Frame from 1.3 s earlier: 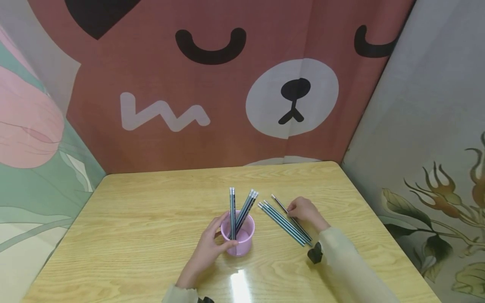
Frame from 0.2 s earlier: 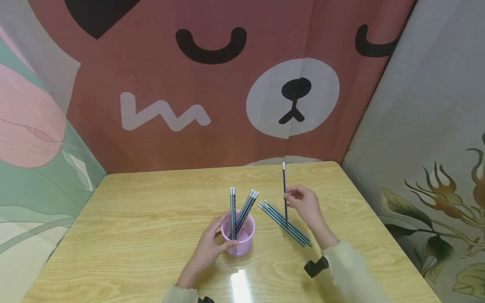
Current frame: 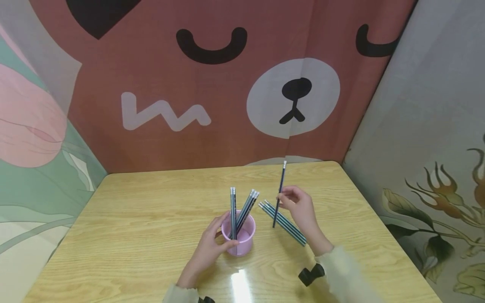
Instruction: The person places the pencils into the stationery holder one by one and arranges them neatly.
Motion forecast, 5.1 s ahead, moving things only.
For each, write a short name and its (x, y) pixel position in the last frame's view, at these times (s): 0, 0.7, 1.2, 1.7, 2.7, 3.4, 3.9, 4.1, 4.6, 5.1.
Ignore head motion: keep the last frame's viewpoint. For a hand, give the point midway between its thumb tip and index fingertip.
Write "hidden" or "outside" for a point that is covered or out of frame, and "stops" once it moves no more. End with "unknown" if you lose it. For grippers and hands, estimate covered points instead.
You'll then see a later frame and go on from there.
dark navy pencil: (280, 194) (261, 205) (253, 208) (251, 210) (246, 218) stops
teal striped pencil: (288, 222) (288, 222) (288, 222) (288, 222) (288, 222) (288, 222) (288, 222) (288, 223) (289, 219) (291, 204)
right hand: (282, 194) (262, 204) (255, 208) (253, 210) (269, 203) (286, 217) (286, 220) (286, 220) (288, 218) (291, 201)

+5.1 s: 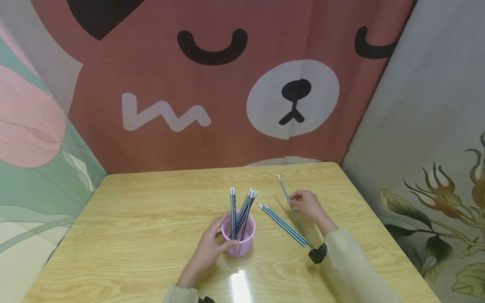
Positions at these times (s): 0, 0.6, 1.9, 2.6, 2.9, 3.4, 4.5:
teal striped pencil: (291, 204) (287, 188) (254, 206) (248, 216) stops
right hand: (291, 202) (287, 190) (255, 205) (251, 211) (253, 210) (269, 200) (286, 223)

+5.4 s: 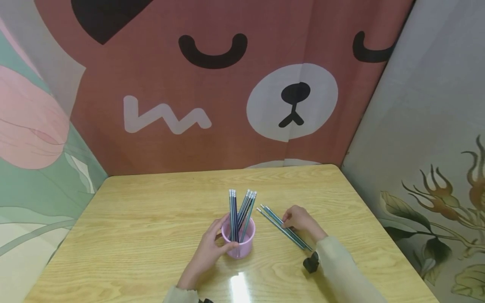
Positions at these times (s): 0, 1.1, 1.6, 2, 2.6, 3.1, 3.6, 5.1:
teal striped pencil: (288, 227) (292, 222) (294, 205) (289, 191) (272, 195) (266, 199) (257, 209) (250, 218)
right hand: (285, 226) (291, 220) (294, 202) (289, 193) (272, 197) (265, 201) (258, 210) (281, 221)

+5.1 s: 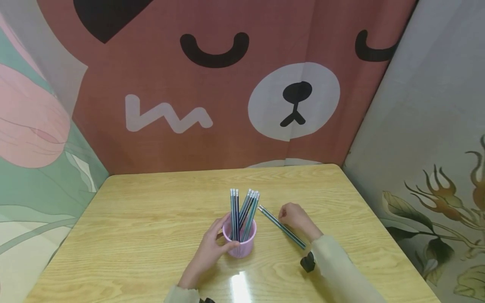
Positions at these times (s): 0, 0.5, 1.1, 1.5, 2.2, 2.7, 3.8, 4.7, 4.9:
teal striped pencil: (283, 226) (284, 226) (288, 215) (289, 205) (285, 186) (271, 194) (253, 207) (248, 216) (249, 217)
right hand: (282, 221) (283, 223) (287, 213) (289, 203) (285, 186) (270, 195) (253, 207) (250, 218) (252, 215)

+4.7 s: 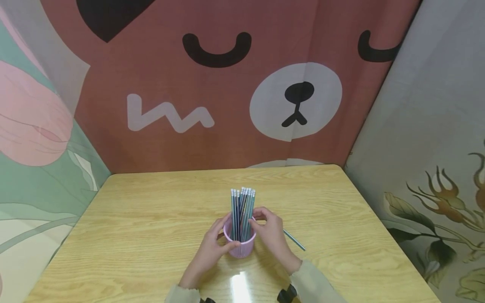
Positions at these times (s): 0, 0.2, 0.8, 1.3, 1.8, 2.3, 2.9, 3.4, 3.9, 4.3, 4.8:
teal striped pencil: (285, 231) (285, 231) (285, 231) (285, 231) (285, 231) (282, 229) (280, 218) (279, 202) (281, 191) (269, 197) (258, 202)
right hand: (251, 218) (254, 215) (268, 211) (277, 219) (278, 225) (279, 225) (277, 214) (277, 199) (282, 188) (268, 195) (258, 200)

